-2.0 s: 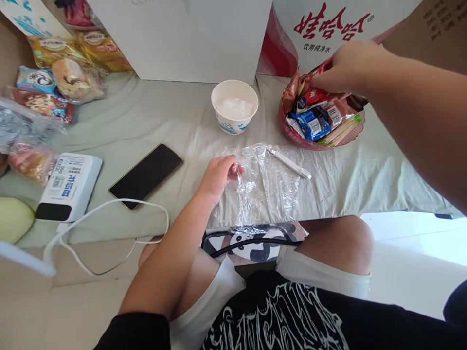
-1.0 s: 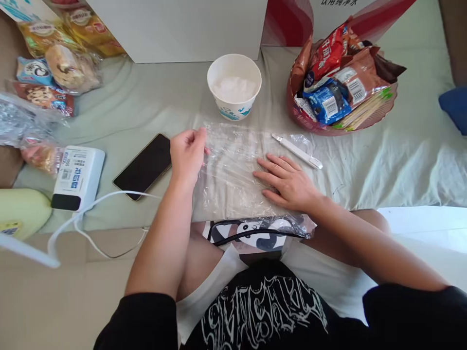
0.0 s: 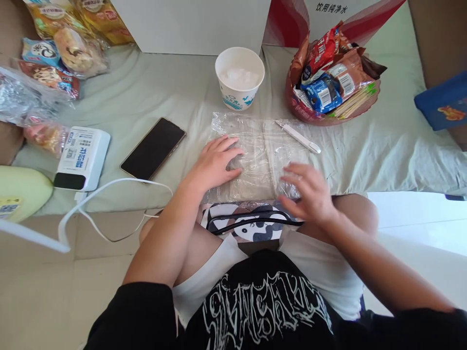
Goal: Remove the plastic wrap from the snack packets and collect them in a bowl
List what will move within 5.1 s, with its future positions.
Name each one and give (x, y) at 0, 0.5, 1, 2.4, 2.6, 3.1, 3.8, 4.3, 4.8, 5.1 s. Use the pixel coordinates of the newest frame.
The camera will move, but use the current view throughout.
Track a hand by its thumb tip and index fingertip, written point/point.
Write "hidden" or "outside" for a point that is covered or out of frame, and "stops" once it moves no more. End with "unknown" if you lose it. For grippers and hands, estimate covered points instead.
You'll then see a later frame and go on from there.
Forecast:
clear plastic wrap sheet: (255, 163) (258, 163) (249, 128) (254, 152) (254, 152) (254, 154) (253, 149) stops
left hand: (237, 169)/(244, 156) (237, 153)/(238, 145) (224, 154)/(230, 157) (213, 146)/(212, 151) (210, 145)/(208, 153) (212, 150)/(210, 142) (212, 142)/(212, 134) (213, 144)/(207, 127) (209, 141)/(199, 134) (207, 140)/(200, 135)
right hand: (278, 194)/(272, 180) (287, 187)/(283, 189) (289, 153)/(289, 152) (301, 140)/(298, 143) (299, 146)/(301, 139) (298, 150)/(299, 141) (297, 151)/(297, 142) (304, 147)/(298, 138) (301, 149)/(303, 142) (292, 152)/(296, 147)

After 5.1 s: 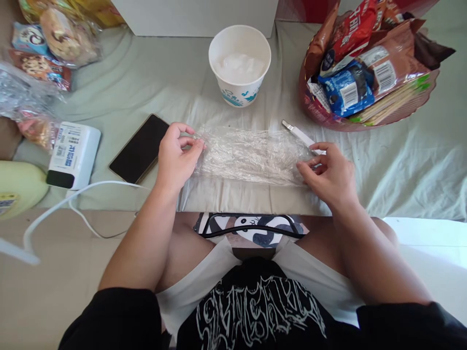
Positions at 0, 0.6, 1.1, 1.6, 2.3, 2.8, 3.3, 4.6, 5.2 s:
clear plastic wrap sheet: (252, 156) (255, 161) (256, 160) (257, 159) (257, 157) (259, 178) (261, 161) (260, 176) (258, 180)
left hand: (202, 142)/(193, 136) (198, 139)/(196, 132) (200, 140)/(206, 131) (204, 128)/(210, 125) (218, 136)/(220, 119) (235, 154)/(249, 143) (241, 146)/(236, 115) (250, 149)/(242, 130) (249, 149)/(243, 130)
right hand: (299, 163)/(306, 156) (310, 158)/(311, 156) (313, 158)/(314, 151) (314, 158)/(312, 149) (311, 163)/(320, 144) (268, 172)/(270, 148) (286, 156)/(284, 156) (276, 153)/(282, 157) (274, 154)/(277, 152)

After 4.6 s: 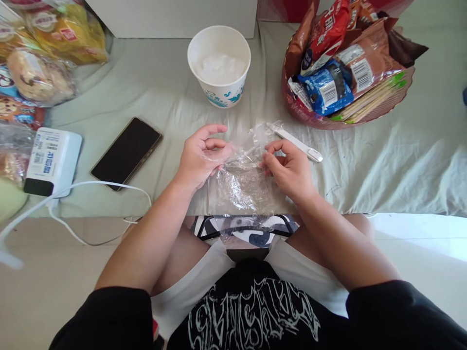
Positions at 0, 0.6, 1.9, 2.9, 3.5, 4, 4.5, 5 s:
clear plastic wrap sheet: (247, 178) (245, 182) (248, 179) (247, 168) (254, 149) (255, 159) (262, 164) (257, 160)
left hand: (235, 151)/(227, 132) (234, 150)/(228, 132) (230, 157)/(225, 140) (221, 134)/(224, 150) (242, 157)/(241, 149) (242, 158)/(240, 150) (235, 157)/(231, 159) (237, 159)/(235, 145)
right hand: (262, 154)/(269, 158) (259, 155)/(263, 153) (259, 157)/(272, 153) (291, 156)/(272, 166) (269, 151)/(281, 126) (271, 153)/(266, 154) (292, 154)/(286, 162) (270, 160)/(283, 153)

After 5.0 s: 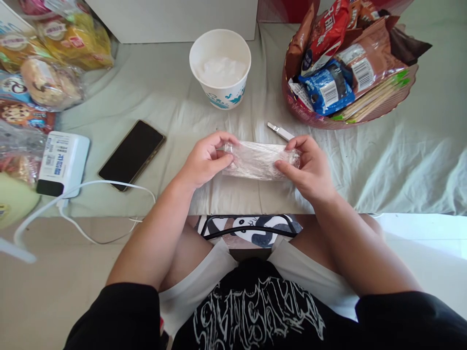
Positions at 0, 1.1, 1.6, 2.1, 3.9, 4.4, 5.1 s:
clear plastic wrap sheet: (258, 160) (263, 179) (255, 162) (260, 166) (218, 77) (217, 75) (214, 71)
clear plastic wrap sheet: (53, 84) (53, 84) (53, 84) (53, 84) (53, 84) (48, 88) (215, 103)
pale orange snack packet with barcode: (46, 81) (46, 81) (46, 81) (46, 81) (46, 81) (45, 87) (208, 106)
left hand: (238, 160)/(236, 146) (263, 180)/(262, 166) (253, 159)/(252, 148) (261, 171)/(254, 145) (132, 122)/(130, 138) (146, 128)/(138, 127) (186, 129)/(196, 132)
right hand: (271, 161)/(284, 153) (253, 186)/(262, 189) (272, 160)/(266, 162) (262, 163)/(265, 166) (184, 51)/(190, 50) (67, 112)/(42, 93) (209, 149)/(197, 140)

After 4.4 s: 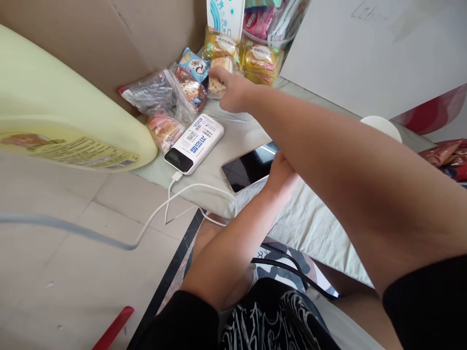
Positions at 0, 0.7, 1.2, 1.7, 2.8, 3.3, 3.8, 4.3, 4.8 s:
clear plastic wrap sheet: (220, 78) (415, 177) (370, 189) (383, 201) (366, 188) (368, 188) (369, 193) (364, 199) (359, 200)
white utility knife: (395, 214) (395, 214) (395, 214) (381, 205) (405, 205) (406, 211) (386, 205) (409, 216) (409, 216)
pale orange snack packet with barcode: (220, 76) (408, 176) (373, 190) (385, 201) (367, 189) (368, 187) (369, 192) (363, 200) (370, 221)
left hand: (313, 155)/(314, 154) (372, 180)/(355, 179) (394, 191)/(363, 179) (386, 216)/(376, 189) (389, 197)/(363, 177) (386, 212)/(359, 174) (387, 213)/(358, 176) (364, 216)/(365, 194) (351, 188)/(344, 189)
right hand: (225, 102)/(215, 79) (378, 202)/(373, 191) (409, 225)/(406, 218) (390, 218)/(382, 208) (402, 220)/(400, 211) (402, 228)/(398, 211) (387, 216)/(381, 204) (385, 222)/(381, 206) (411, 232)/(399, 222)

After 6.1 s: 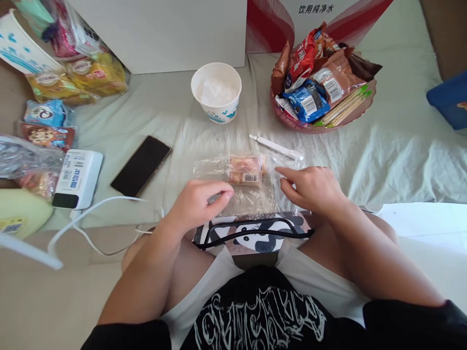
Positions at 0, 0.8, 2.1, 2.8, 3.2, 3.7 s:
clear plastic wrap sheet: (241, 183) (234, 184) (253, 172) (238, 159) (225, 142) (225, 156)
pale orange snack packet with barcode: (244, 169) (250, 169) (425, 47) (333, 61) (323, 64) (322, 62)
left hand: (228, 191)/(230, 196) (213, 151)/(216, 153) (215, 151)/(219, 152) (216, 150)/(218, 153) (215, 152)/(218, 155) (226, 165)/(231, 165)
right hand: (284, 179)/(280, 173) (258, 181)/(246, 154) (386, 85)/(402, 65) (328, 69)/(322, 52) (322, 61)/(327, 56) (256, 129)/(229, 101)

